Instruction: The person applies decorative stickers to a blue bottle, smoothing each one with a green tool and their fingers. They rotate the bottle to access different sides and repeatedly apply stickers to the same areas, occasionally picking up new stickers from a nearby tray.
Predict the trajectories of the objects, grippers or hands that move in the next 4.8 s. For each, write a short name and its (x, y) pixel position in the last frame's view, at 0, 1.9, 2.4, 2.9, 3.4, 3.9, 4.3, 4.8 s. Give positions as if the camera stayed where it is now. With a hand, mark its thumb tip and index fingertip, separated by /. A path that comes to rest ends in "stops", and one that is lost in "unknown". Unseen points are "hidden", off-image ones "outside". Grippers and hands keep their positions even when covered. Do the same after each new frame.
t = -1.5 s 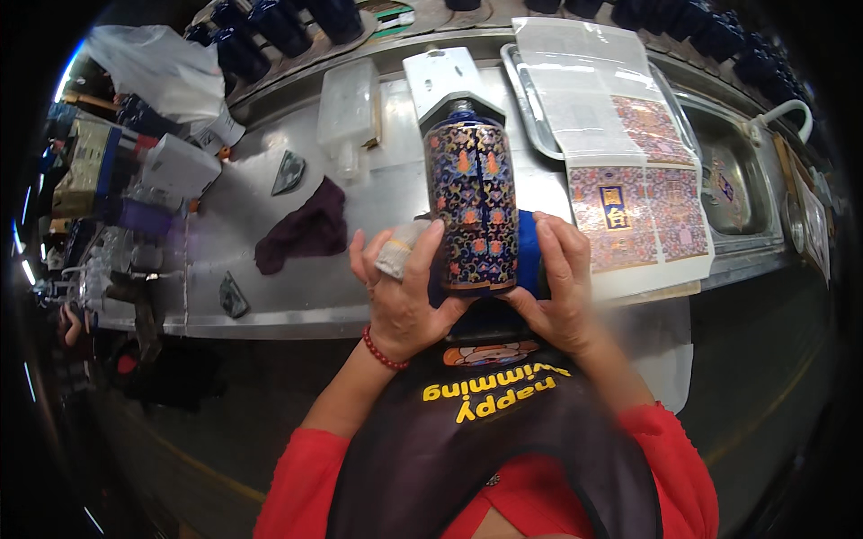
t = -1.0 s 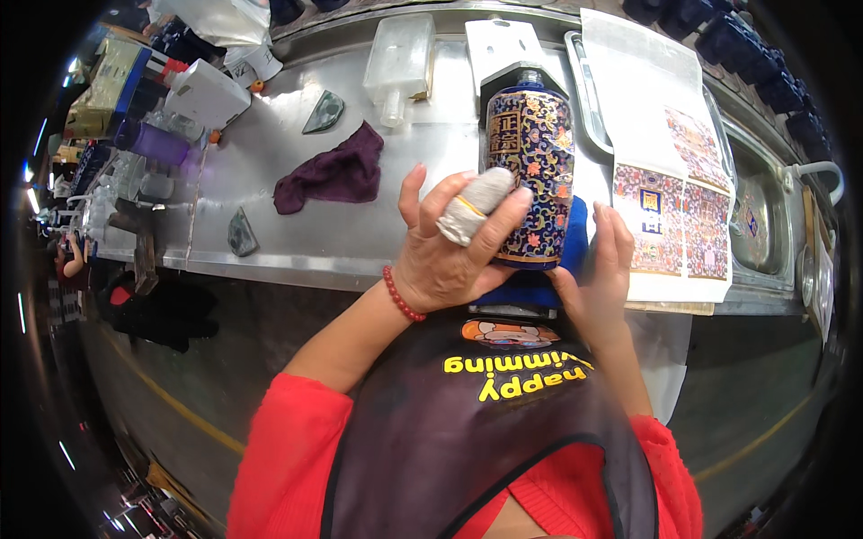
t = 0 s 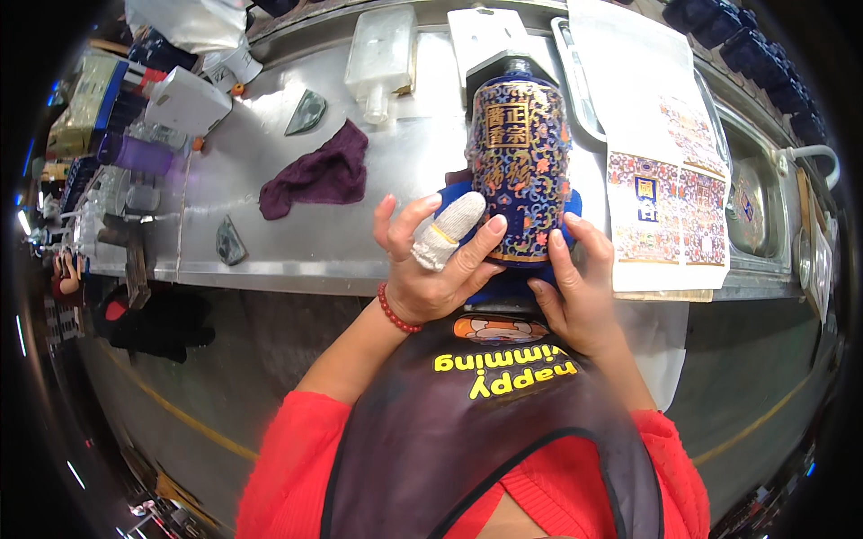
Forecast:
green scraper: hidden hidden hidden hidden hidden (596, 204) (588, 176) (591, 156)
floral sticker with gold characters: (514, 168) (490, 175) (500, 168) (506, 162) (508, 155) (501, 177) stops
left hand: (493, 263)/(496, 224) (503, 278)/(464, 165) (526, 188)/(496, 97) (526, 189)/(499, 96) (505, 159)/(482, 98) (492, 124)/(485, 87) (507, 126)/(497, 90) (501, 111)/(504, 90)
right hand: (536, 279)/(544, 233) (541, 264)/(570, 187) (540, 209)/(557, 135) (544, 215)/(566, 136) (587, 205)/(604, 135) (600, 193)/(607, 168) (589, 161)/(590, 140) (590, 145)/(585, 127)

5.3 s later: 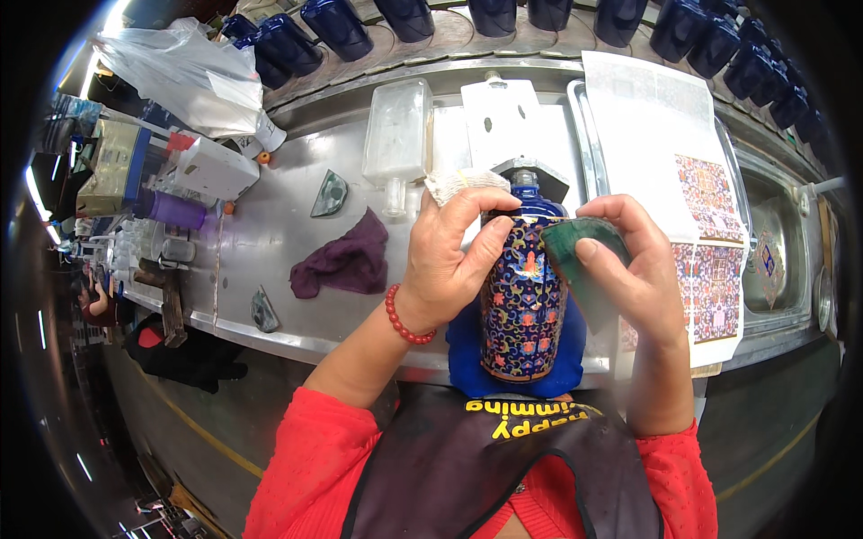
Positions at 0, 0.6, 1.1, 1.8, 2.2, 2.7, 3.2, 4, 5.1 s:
dark blue bottle: (523, 283) (523, 287) (522, 286) (526, 285) (526, 283) (523, 283) (528, 281) (529, 281) (504, 278)
green scraper: (583, 256) (576, 264) (574, 267) (611, 265) hidden hidden hidden hidden hidden
floral sticker with gold characters: (510, 294) (508, 298) (506, 300) (505, 298) (506, 299) (503, 298) (516, 294) (517, 297) (479, 285)
left hand: (505, 225)/(511, 206) (505, 233)/(518, 215) (496, 237)/(504, 228) (515, 228)/(513, 209) (527, 233)/(513, 193) (527, 239)/(503, 190) (533, 322)/(516, 236) (539, 323)/(521, 232) (499, 361)/(461, 284)
right hand: (581, 245)/(582, 216) (574, 262)/(575, 222) (571, 270)/(575, 235) (612, 259)/(624, 228) (604, 277)/(592, 232) (577, 290)/(561, 246) (546, 323)/(558, 264) (546, 323)/(558, 261) (551, 347)/(577, 284)

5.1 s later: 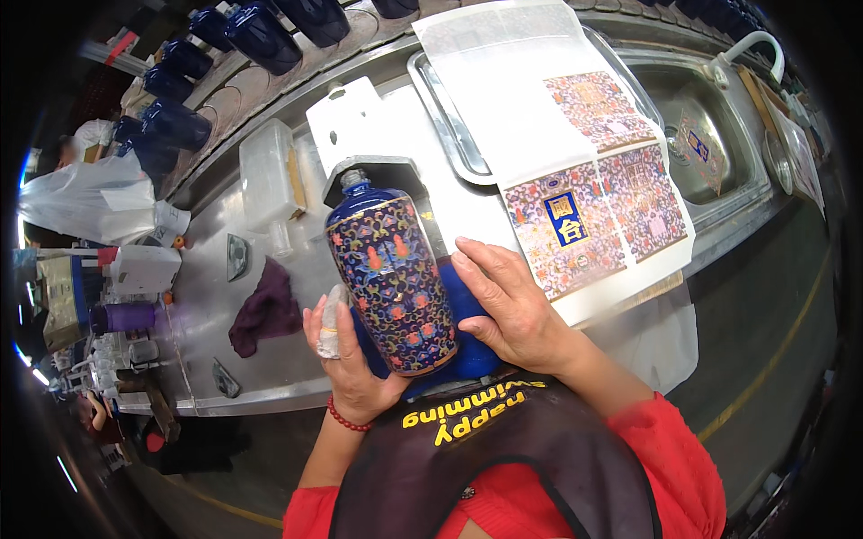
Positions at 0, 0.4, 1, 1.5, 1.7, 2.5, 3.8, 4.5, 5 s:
dark blue bottle: (391, 276) (377, 286) (417, 269) (432, 248) (437, 236) (437, 254) (421, 259) (418, 268) (413, 273)
floral sticker with gold characters: (369, 292) (360, 295) (411, 279) (400, 258) (405, 248) (405, 252) (418, 271) (400, 285) (391, 290)
left hand: (424, 356)/(346, 299) (417, 356)/(334, 304) (416, 349)/(393, 308) (441, 337)/(439, 303) (450, 336)/(444, 296) (464, 354)/(396, 283) (439, 356)/(360, 296) (416, 374)/(353, 286) (400, 319)/(353, 227)
right hand: (457, 327)/(454, 257) (463, 345)/(451, 285) (483, 335)/(471, 274) (482, 340)/(479, 264) (480, 345)/(482, 265) (437, 264)/(437, 180) (452, 357)/(446, 294) (454, 351)/(449, 282) (447, 367)/(440, 296)

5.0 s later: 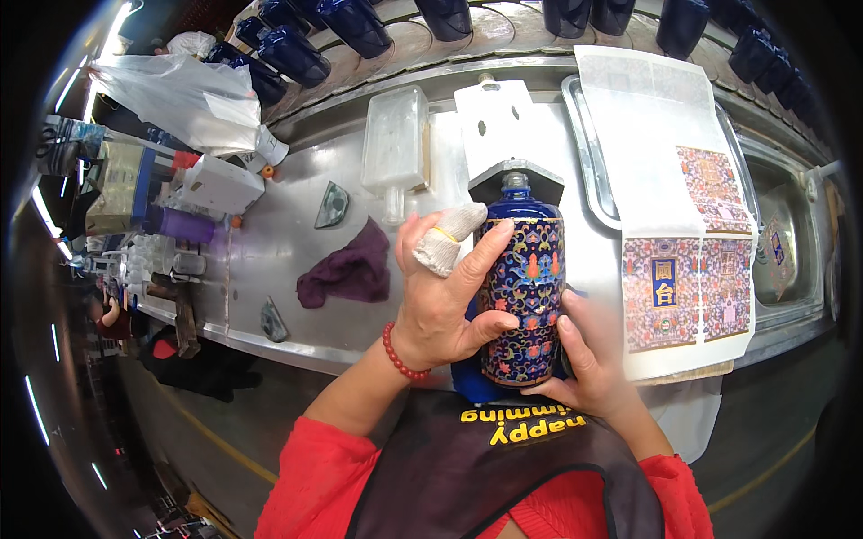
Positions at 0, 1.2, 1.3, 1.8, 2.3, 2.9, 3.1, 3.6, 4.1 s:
dark blue bottle: (522, 286) (515, 289) (515, 290) (516, 286) (516, 288) (516, 287) (511, 290) (486, 290) (436, 295)
floral sticker with gold characters: (503, 296) (501, 302) (501, 303) (501, 301) (500, 303) (500, 303) (497, 302) (461, 300) (411, 304)
left hand: (520, 330)/(501, 227) (484, 231)/(502, 214) (485, 236)/(502, 216) (481, 244)/(500, 238) (476, 255)/(515, 227) (476, 267)/(511, 246) (465, 270)/(500, 248) (424, 292)/(427, 257) (395, 341)/(392, 315)
right hand: (524, 383)/(556, 319) (576, 351)/(601, 298) (590, 338)/(611, 290) (592, 334)/(606, 290) (595, 330)/(606, 287) (595, 329)/(607, 287) (593, 338)/(608, 295) (702, 350)/(727, 324) (779, 317)/(793, 298)

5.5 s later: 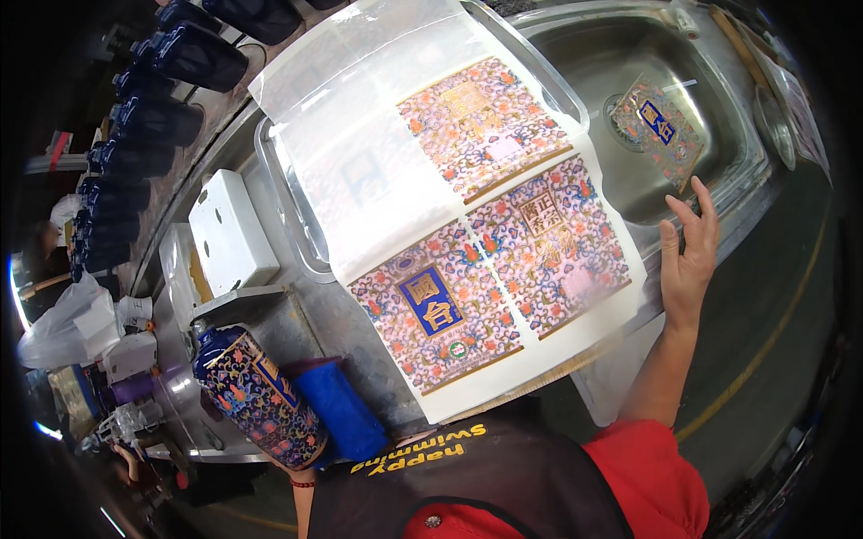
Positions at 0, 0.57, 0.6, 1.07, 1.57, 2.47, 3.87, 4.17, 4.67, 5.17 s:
dark blue bottle: (259, 398) (266, 389) (270, 388) (278, 361) (282, 366) (251, 402) stops
floral sticker with gold characters: (243, 414) (253, 403) (259, 403) (284, 374) (285, 369) (302, 368) (280, 390) (266, 404) (265, 453) (298, 486)
left hand: (269, 430)/(257, 412) (274, 423)/(260, 403) (277, 424)/(261, 403) (292, 425)/(270, 401) (326, 425)/(265, 405) (260, 430)/(231, 397) (208, 385)/(204, 382) (209, 422)/(203, 421) (229, 485)/(222, 483) (358, 530)/(279, 533)
right hand: (664, 219)/(669, 200) (666, 219)/(670, 200) (667, 218)/(671, 199) (675, 176)/(682, 152) (478, 282)/(433, 251) (255, 319)/(253, 317) (252, 345)/(251, 344) (255, 380)/(252, 377) (287, 476)/(282, 479) outside

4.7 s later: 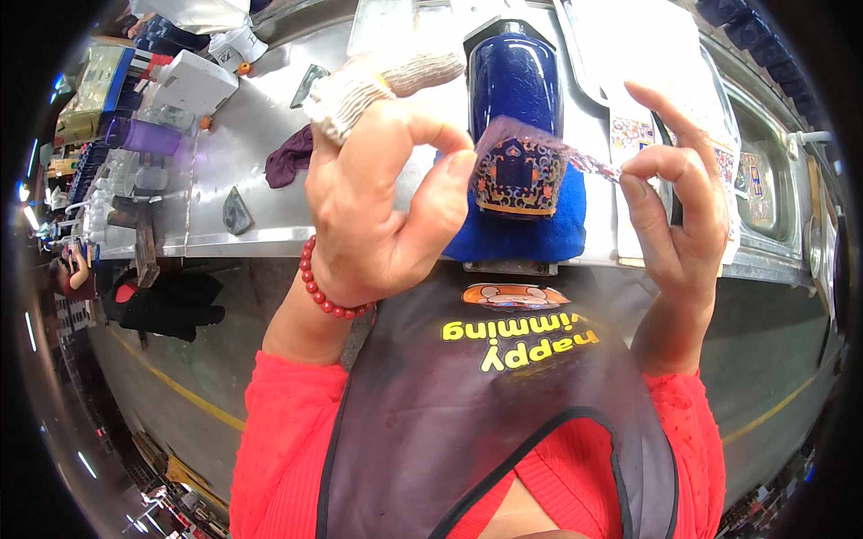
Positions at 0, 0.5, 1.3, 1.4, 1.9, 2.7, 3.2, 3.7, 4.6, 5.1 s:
floral sticker with gold characters: (522, 164) (555, 214) (700, 205) (707, 212) (636, 62) (607, 52) stops
left hand: (449, 162)/(447, 148) (598, 312)/(599, 235) (701, 150)/(722, 146) (697, 136)/(715, 134) (622, 5)/outside outside (458, 34)/(452, 39) (422, 56)/(424, 64) (389, 93)/(397, 102) (377, 106)/(383, 115)
right hand: (619, 174)/(630, 166) (636, 255)/(662, 248) (773, 193)/(785, 195) (779, 186)/(788, 190) (680, 25)/(685, 34) (662, 43)/(651, 27) (663, 77)/(640, 54) (664, 53)/(642, 36) (724, 118)/(702, 97) (740, 132)/(732, 116)

